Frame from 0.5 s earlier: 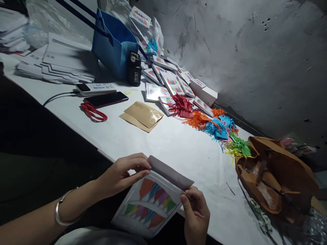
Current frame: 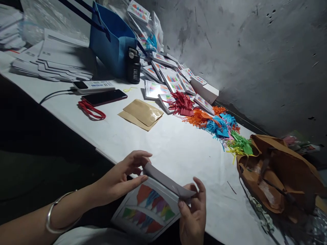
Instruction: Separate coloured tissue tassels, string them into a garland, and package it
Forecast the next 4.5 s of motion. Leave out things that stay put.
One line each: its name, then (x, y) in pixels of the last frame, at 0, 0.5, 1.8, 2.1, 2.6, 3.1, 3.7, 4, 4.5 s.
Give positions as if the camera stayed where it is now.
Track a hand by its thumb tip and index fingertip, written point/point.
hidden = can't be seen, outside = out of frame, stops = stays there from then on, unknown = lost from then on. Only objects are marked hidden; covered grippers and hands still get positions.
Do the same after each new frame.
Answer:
flat white garland box with colourful tassel print: (148, 206) (149, 211) (159, 211) (154, 207) (154, 207) (158, 213) (161, 220) (154, 218) (147, 182)
left hand: (145, 174)/(152, 162) (151, 191)/(158, 190) (158, 206)/(169, 174) (158, 211)/(169, 175) (156, 216)/(170, 178) (155, 194)/(163, 198) (157, 200)/(167, 206) (152, 197)/(162, 199) (162, 136)/(160, 138)
right hand: (182, 199)/(189, 184) (179, 201)/(175, 195) (177, 203)/(169, 194) (167, 207)/(157, 195) (166, 206)/(154, 198) (182, 204)/(172, 192) (179, 218)/(175, 197) (179, 212)/(175, 198) (123, 198)/(140, 164)

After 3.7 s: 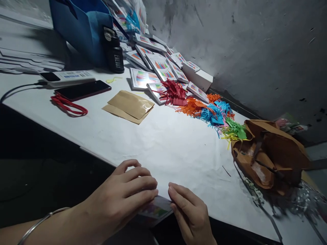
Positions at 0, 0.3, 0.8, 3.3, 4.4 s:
flat white garland box with colourful tassel print: (154, 212) (146, 211) (140, 176) hidden (106, 168)
folded glossy brown paper sheet: (129, 106) (129, 106) (129, 106) (129, 106) (158, 149)
left hand: (148, 194)/(160, 198) (143, 191)/(154, 192) (152, 129)/(150, 131) unknown
right hand: (173, 207)/(167, 189) (174, 201)/(168, 189) (115, 194)/(129, 160) (183, 143)/(179, 143) (168, 127)/(172, 126)

